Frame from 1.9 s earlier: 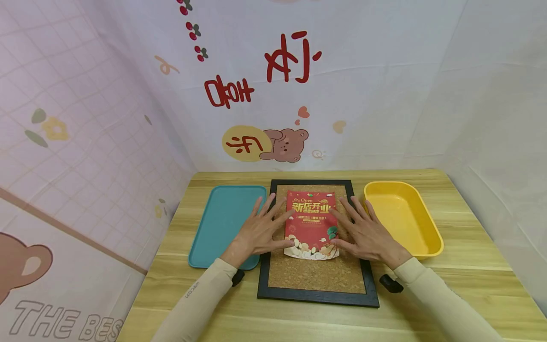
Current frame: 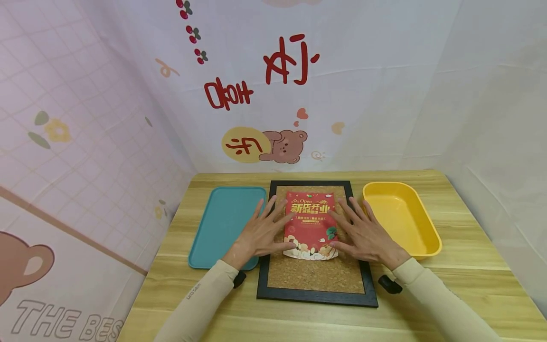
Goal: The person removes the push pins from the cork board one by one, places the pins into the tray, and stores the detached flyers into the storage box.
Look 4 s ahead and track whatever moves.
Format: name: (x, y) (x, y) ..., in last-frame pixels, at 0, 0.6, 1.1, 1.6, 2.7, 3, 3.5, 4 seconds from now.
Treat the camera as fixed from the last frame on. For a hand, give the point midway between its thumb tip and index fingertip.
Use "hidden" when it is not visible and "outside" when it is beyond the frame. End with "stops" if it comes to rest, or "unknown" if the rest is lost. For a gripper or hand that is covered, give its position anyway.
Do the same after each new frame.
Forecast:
right hand: (331, 228) (330, 224) (325, 218) (319, 209) (315, 198) stops

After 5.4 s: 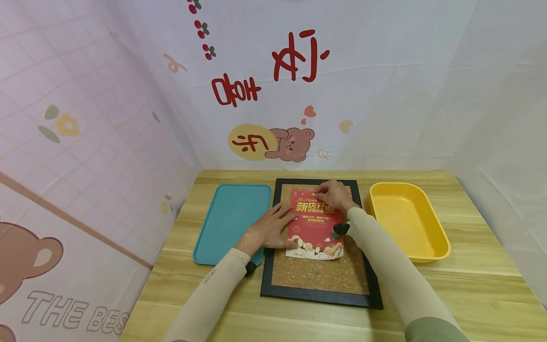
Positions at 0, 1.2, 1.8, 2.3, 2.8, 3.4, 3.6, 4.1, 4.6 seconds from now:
green push pin: (314, 193) (314, 193) (314, 193) (315, 194) (314, 194) (314, 194) (314, 193) (320, 194) (332, 197)
right hand: (316, 195) (316, 195) (317, 195) (317, 196) (318, 196) (319, 196) (319, 196) (324, 201) (333, 201)

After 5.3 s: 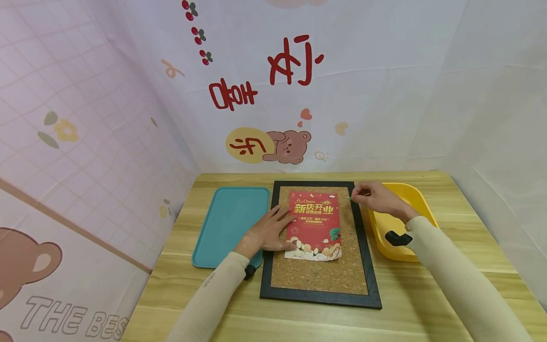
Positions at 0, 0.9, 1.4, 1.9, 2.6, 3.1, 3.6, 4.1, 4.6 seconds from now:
green push pin: (350, 199) (379, 197) (382, 198) stops
right hand: (355, 199) (383, 197) (385, 200) (386, 202) (386, 204) (386, 204) (389, 201) (385, 199) (379, 195)

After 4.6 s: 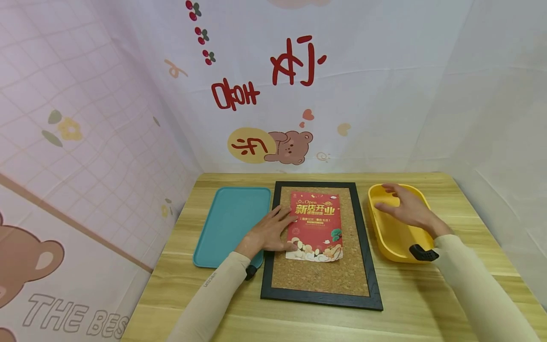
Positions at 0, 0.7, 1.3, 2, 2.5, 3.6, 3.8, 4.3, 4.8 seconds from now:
right hand: (381, 196) (362, 200) (346, 208) (341, 220) (341, 221) (339, 225) stops

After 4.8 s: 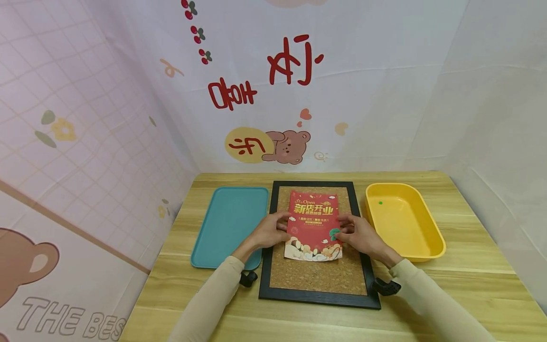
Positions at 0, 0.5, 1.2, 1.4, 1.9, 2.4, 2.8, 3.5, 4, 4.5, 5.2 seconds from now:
red printed flyer: (313, 225) (314, 226) (312, 222) (311, 222) (306, 218) (301, 218) (294, 217) (280, 215) (271, 217) (259, 220) (247, 220)
left hand: (292, 226) (292, 227) (289, 226) (287, 224) (283, 221) (277, 221) (270, 221) (256, 220) (247, 221) (237, 223) (224, 223)
right hand: (336, 228) (337, 229) (335, 227) (335, 226) (331, 223) (326, 222) (318, 221) (304, 219) (293, 220) (282, 222) (270, 223)

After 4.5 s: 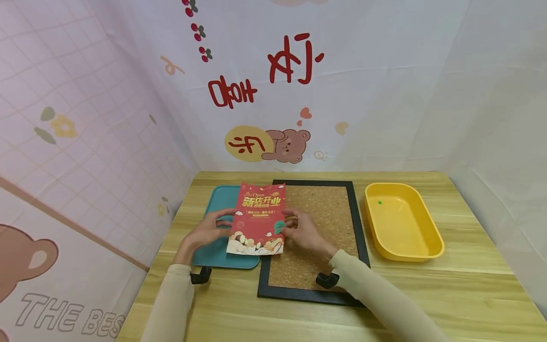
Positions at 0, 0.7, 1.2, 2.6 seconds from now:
red printed flyer: (258, 219) (246, 219) (238, 219) (232, 221)
left hand: (236, 222) (224, 222) (215, 222) (211, 222)
right hand: (282, 221) (269, 222) (259, 223) (251, 223)

